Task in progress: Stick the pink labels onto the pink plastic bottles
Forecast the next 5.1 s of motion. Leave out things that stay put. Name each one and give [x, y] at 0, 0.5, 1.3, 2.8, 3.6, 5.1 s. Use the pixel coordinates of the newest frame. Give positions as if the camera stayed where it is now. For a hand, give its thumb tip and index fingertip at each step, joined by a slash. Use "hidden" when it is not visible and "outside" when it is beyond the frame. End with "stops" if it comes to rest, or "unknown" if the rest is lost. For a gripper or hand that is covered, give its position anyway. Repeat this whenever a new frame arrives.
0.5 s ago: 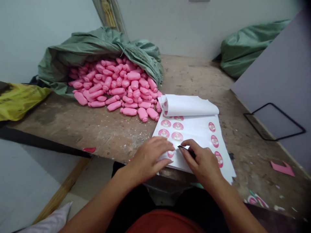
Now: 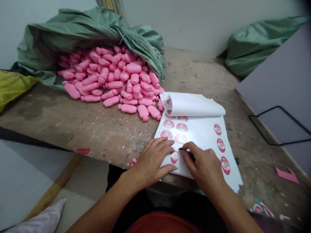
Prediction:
pink plastic bottle: [143, 113] [143, 113] [142, 112] [179, 177] [180, 180] hidden
pink oval label: [174, 155] [174, 154] [198, 167] [192, 193] [189, 199] hidden
black tweezers: [189, 153] [190, 152] hidden hidden [205, 178] [185, 148]
left hand: [177, 169]/[178, 155] [175, 167]/[178, 150] [149, 121]/[157, 117] [180, 161]/[194, 162] [195, 223]/[190, 164] [174, 164]/[175, 139]
right hand: [184, 151]/[184, 151] [183, 150]/[183, 149] [202, 155]/[205, 167] [197, 176]/[194, 174] [191, 179]/[192, 176] [178, 148]/[178, 146]

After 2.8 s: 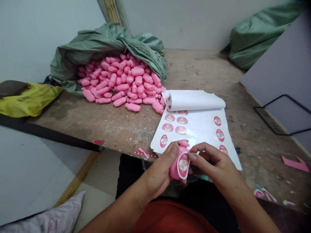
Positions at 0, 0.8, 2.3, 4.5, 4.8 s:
pink plastic bottle: [133, 107] [133, 107] [133, 107] [148, 122] [169, 154]
pink oval label: [164, 140] [164, 140] [164, 140] hidden [179, 159]
black tweezers: hidden [197, 156] [184, 137] hidden hidden
left hand: [175, 143]/[189, 145] [186, 189]/[186, 147] [173, 149]/[174, 129] [152, 126]/[147, 110] [165, 140]/[173, 133]
right hand: [189, 153]/[189, 155] [184, 156]/[187, 157] [178, 137]/[178, 136] unknown

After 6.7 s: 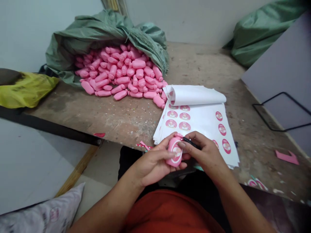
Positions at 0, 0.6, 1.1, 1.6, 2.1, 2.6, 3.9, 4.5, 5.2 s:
pink plastic bottle: [159, 102] [159, 102] [159, 102] [159, 102] [159, 102] [159, 102] [160, 104] [185, 148] [188, 151]
pink oval label: [215, 144] [215, 144] [215, 144] [215, 144] [215, 144] [213, 141] hidden [199, 154] [199, 152]
black tweezers: [191, 142] [203, 133] [185, 126] [236, 146] [224, 145] [224, 143] hidden hidden hidden
left hand: [180, 157]/[181, 134] [168, 175]/[177, 170] [170, 134]/[172, 123] [172, 129]/[174, 121] [207, 150]/[211, 143] [206, 149]/[210, 141] [166, 101]/[165, 99] [186, 130]/[196, 134] [187, 133]/[200, 136]
right hand: [181, 143]/[184, 143] [195, 129]/[194, 130] [180, 124]/[180, 124] [225, 142]/[222, 142] [218, 142]/[216, 141] [217, 140]/[215, 141] unknown

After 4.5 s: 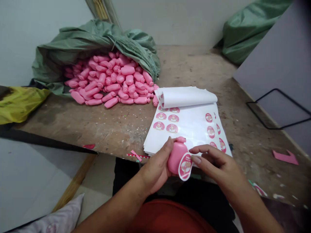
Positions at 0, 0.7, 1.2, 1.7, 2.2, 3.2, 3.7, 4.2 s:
pink plastic bottle: [177, 156] [180, 160] [180, 160] [180, 161] [182, 162] hidden hidden hidden
black tweezers: hidden hidden hidden hidden [199, 158] [229, 150] [232, 146] [229, 148]
left hand: [173, 139]/[185, 142] [174, 142]/[189, 144] [174, 141]/[189, 145] [181, 147]/[191, 146] [196, 186]/[191, 146] [216, 157]/[219, 147] [212, 157]/[216, 147] [211, 157]/[217, 147]
right hand: [192, 156]/[190, 153] [191, 156]/[192, 156] [190, 156]/[192, 157] [189, 156]/[191, 157] [189, 159]/[193, 154] [224, 147]/[220, 145] [222, 143]/[219, 142] [221, 145]/[220, 144]

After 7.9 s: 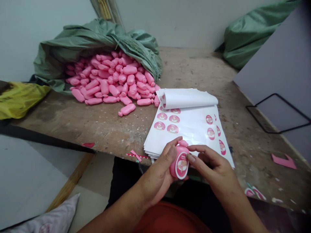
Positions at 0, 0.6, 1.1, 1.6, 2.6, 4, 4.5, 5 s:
pink plastic bottle: [179, 161] [180, 162] [184, 167] [188, 203] hidden hidden hidden hidden
pink oval label: [211, 133] [211, 133] [211, 133] [211, 133] [211, 133] [208, 136] [205, 143] [200, 154]
black tweezers: hidden [203, 163] [203, 152] [229, 152] [225, 140] [219, 139] hidden hidden
left hand: [172, 145]/[183, 139] [189, 167]/[187, 145] [188, 160]/[189, 146] [181, 206]/[199, 180] [207, 162]/[211, 142] [204, 156]/[205, 139] [190, 138]/[190, 121] [137, 108]/[135, 101]
right hand: [189, 155]/[186, 151] [193, 157]/[190, 151] [190, 151]/[194, 151] [216, 148]/[216, 147] [219, 136]/[216, 137] [212, 135]/[213, 136] unknown

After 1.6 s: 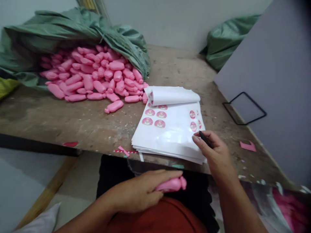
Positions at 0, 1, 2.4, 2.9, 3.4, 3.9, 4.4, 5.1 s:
pink plastic bottle: [115, 106] [115, 106] [115, 106] [115, 106] [119, 102] [166, 150] stops
pink oval label: [193, 126] [193, 126] [191, 128] [187, 133] [182, 141] [172, 155] [174, 157] [171, 153]
black tweezers: [206, 140] [204, 132] [200, 132] hidden hidden hidden hidden hidden
left hand: [166, 190]/[182, 166] [189, 152]/[193, 134] [187, 146]/[188, 132] [174, 131]/[175, 116] [124, 104]/[123, 97] [175, 149]/[174, 139] [160, 136]/[174, 136] [160, 136]/[174, 135]
right hand: [195, 137]/[196, 137] [199, 129]/[198, 130] [194, 128]/[195, 129] unknown

